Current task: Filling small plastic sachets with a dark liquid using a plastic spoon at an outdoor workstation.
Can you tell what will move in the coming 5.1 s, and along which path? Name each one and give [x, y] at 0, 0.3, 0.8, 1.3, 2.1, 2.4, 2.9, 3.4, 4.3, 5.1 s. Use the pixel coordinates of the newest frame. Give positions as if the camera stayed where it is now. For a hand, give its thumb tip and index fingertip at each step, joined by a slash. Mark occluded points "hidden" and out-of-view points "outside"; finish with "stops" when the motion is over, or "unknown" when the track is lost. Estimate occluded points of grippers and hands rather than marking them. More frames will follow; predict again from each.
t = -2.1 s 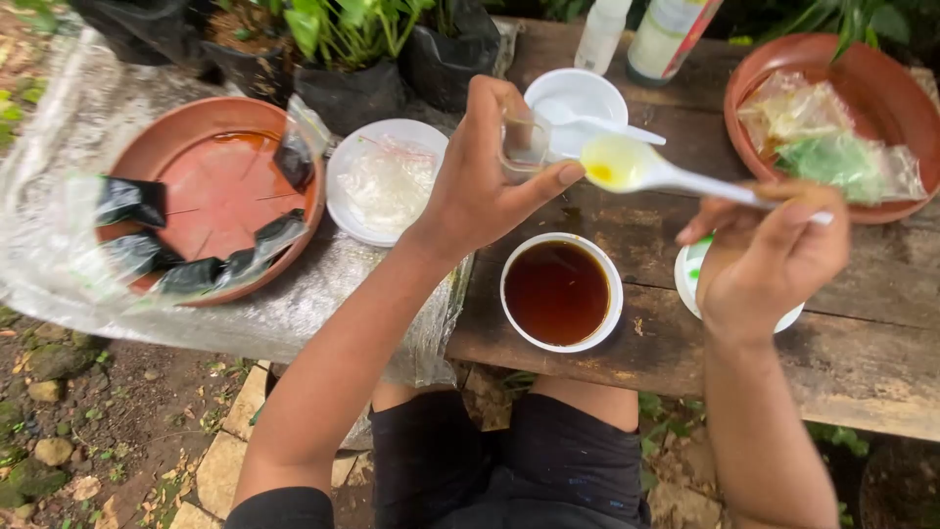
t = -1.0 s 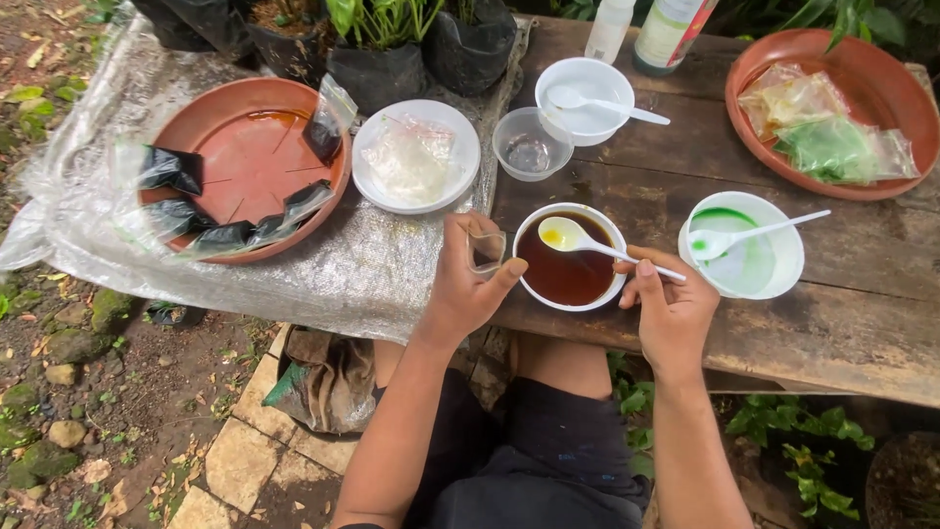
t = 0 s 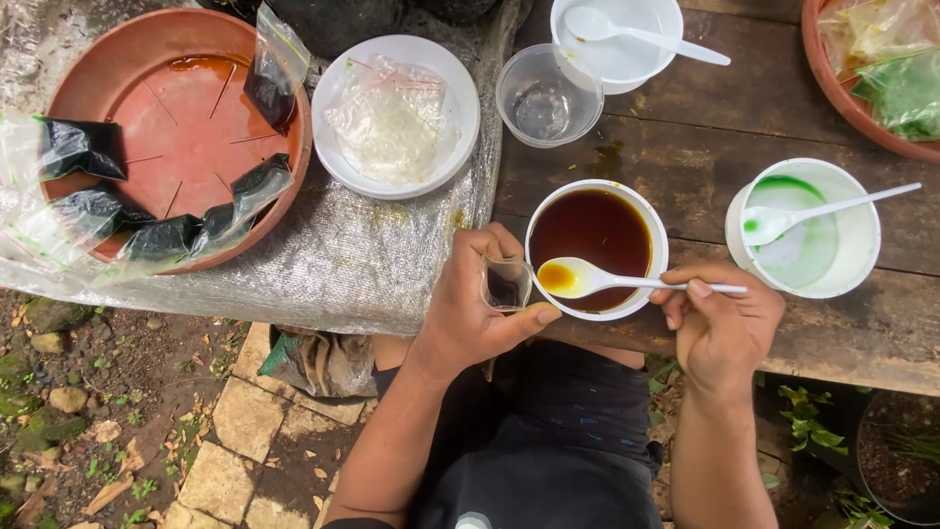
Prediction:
white plastic spoon with yellow stain: [629, 281] [648, 272] [654, 277] [623, 297] [597, 326] [664, 274] [643, 248] [636, 256] [628, 287] [642, 282]
right hand: [694, 280]/[671, 272] [719, 283]/[699, 270] [739, 300]/[719, 286] [702, 333]/[686, 313] [671, 383]/[648, 368] [746, 310]/[730, 304] [695, 272]/[678, 259] [686, 274]/[667, 263] [689, 301]/[669, 288] [725, 318]/[700, 296]

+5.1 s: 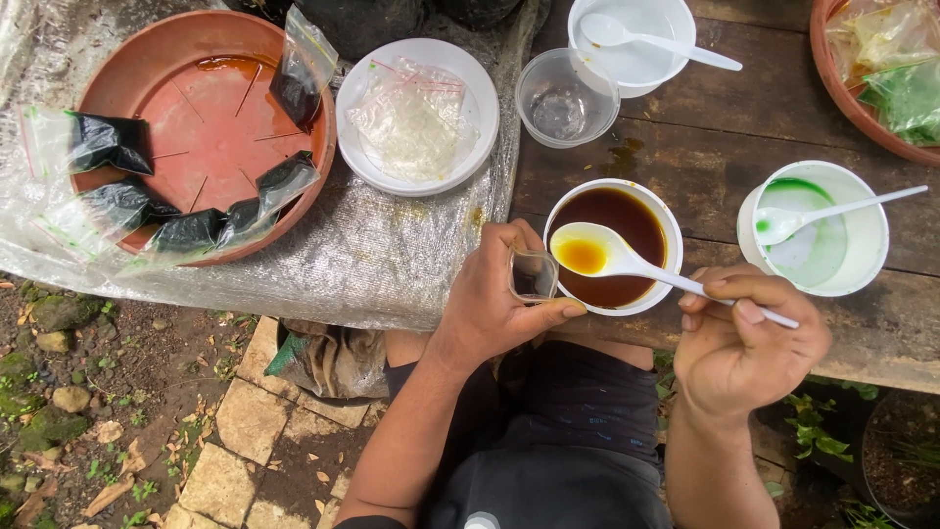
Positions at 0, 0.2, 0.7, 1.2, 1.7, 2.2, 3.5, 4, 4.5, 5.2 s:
white plastic spoon with yellow stain: [658, 275] [643, 279] [621, 306] [674, 246] [660, 242] [653, 247] [643, 273] [659, 284] [679, 261] [625, 311]
right hand: [740, 309]/[716, 287] [725, 317]/[696, 299] [697, 349]/[670, 332] [739, 281]/[721, 265] [722, 271]/[697, 257] [713, 272]/[691, 260] [713, 288]/[684, 275] [736, 293]/[707, 291] [774, 284]/[740, 276] [706, 365]/[679, 341]

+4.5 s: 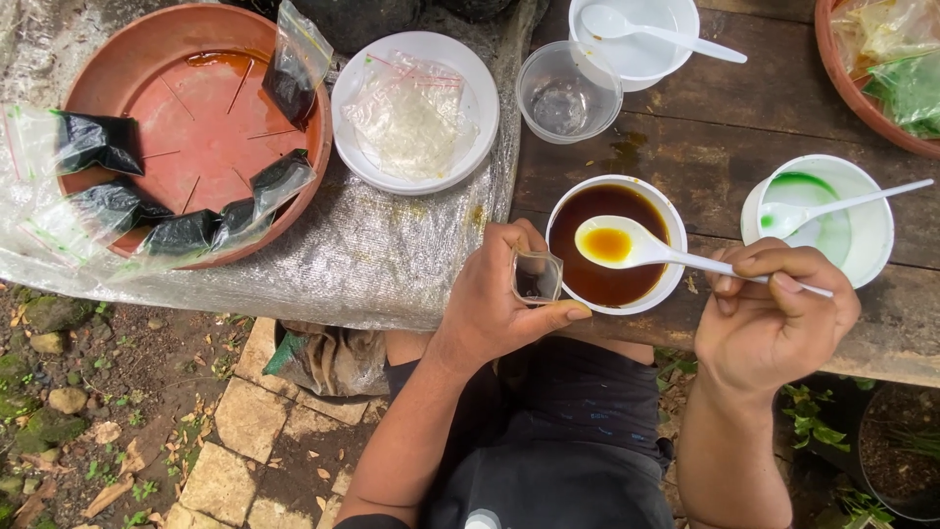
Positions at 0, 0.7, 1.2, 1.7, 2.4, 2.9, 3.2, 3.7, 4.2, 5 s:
white plastic spoon with yellow stain: [684, 259] [632, 312] [682, 259] [665, 238] [651, 259] [650, 269] [653, 275] [658, 284] [682, 264] [651, 301]
right hand: [782, 282]/[747, 274] [716, 366]/[687, 342] [776, 295]/[749, 284] [730, 267]/[706, 261] [720, 277]/[696, 269] [724, 281]/[695, 277] [727, 284]/[699, 284] [736, 291]/[709, 293] [780, 280]/[751, 280] [758, 337]/[717, 328]

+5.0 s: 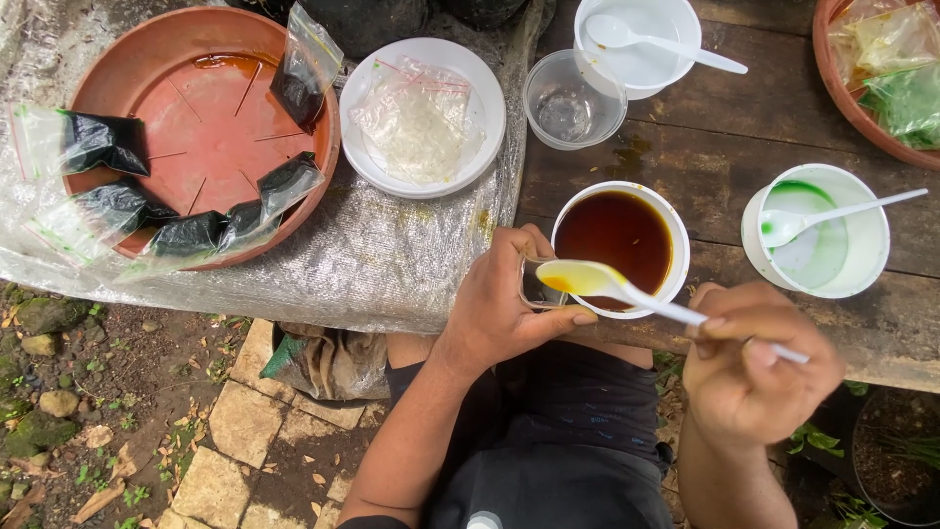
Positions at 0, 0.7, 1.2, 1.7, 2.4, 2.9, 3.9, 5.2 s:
white plastic spoon with yellow stain: [655, 304] [663, 251] [655, 263] [652, 273] [672, 279] [654, 293] [665, 251] [654, 282]
right hand: [760, 339]/[720, 330] [735, 275]/[703, 263] [728, 278]/[695, 268] [728, 283]/[694, 277] [757, 280]/[723, 289] [756, 330]/[708, 321] [734, 278]/[704, 268] [733, 294]/[696, 289]

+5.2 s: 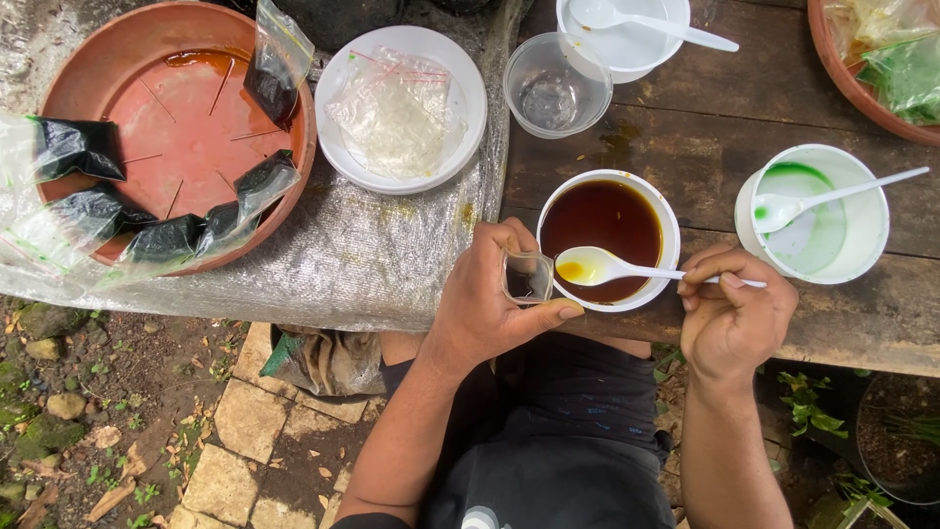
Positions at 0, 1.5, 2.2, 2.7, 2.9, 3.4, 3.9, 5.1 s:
white plastic spoon with yellow stain: [646, 272] [653, 283] [676, 262] [647, 287] [628, 297] [618, 317] [683, 245] [651, 262]
right hand: [727, 282]/[690, 278] [737, 289]/[698, 289] [774, 286]/[735, 279] [749, 325]/[703, 307] [722, 344]/[679, 325] [715, 372]/[665, 356] [786, 253]/[741, 263] [751, 245]/[707, 247]

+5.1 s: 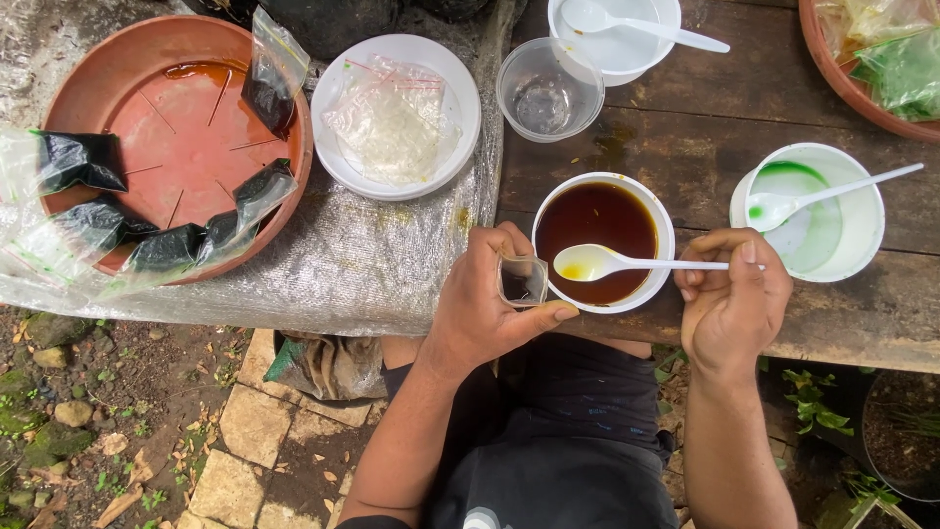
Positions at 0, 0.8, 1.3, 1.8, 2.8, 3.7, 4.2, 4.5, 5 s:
white plastic spoon with yellow stain: [646, 263] [647, 275] [657, 261] [657, 266] [670, 265] [646, 249] [640, 264] [640, 270] [651, 261]
right hand: [744, 245]/[701, 247] [741, 251]/[696, 257] [764, 243]/[718, 251] [798, 281]/[738, 274] [798, 292]/[748, 278] [745, 237]/[704, 217] [738, 240]/[700, 220] [737, 244]/[697, 223] [758, 239]/[710, 225]

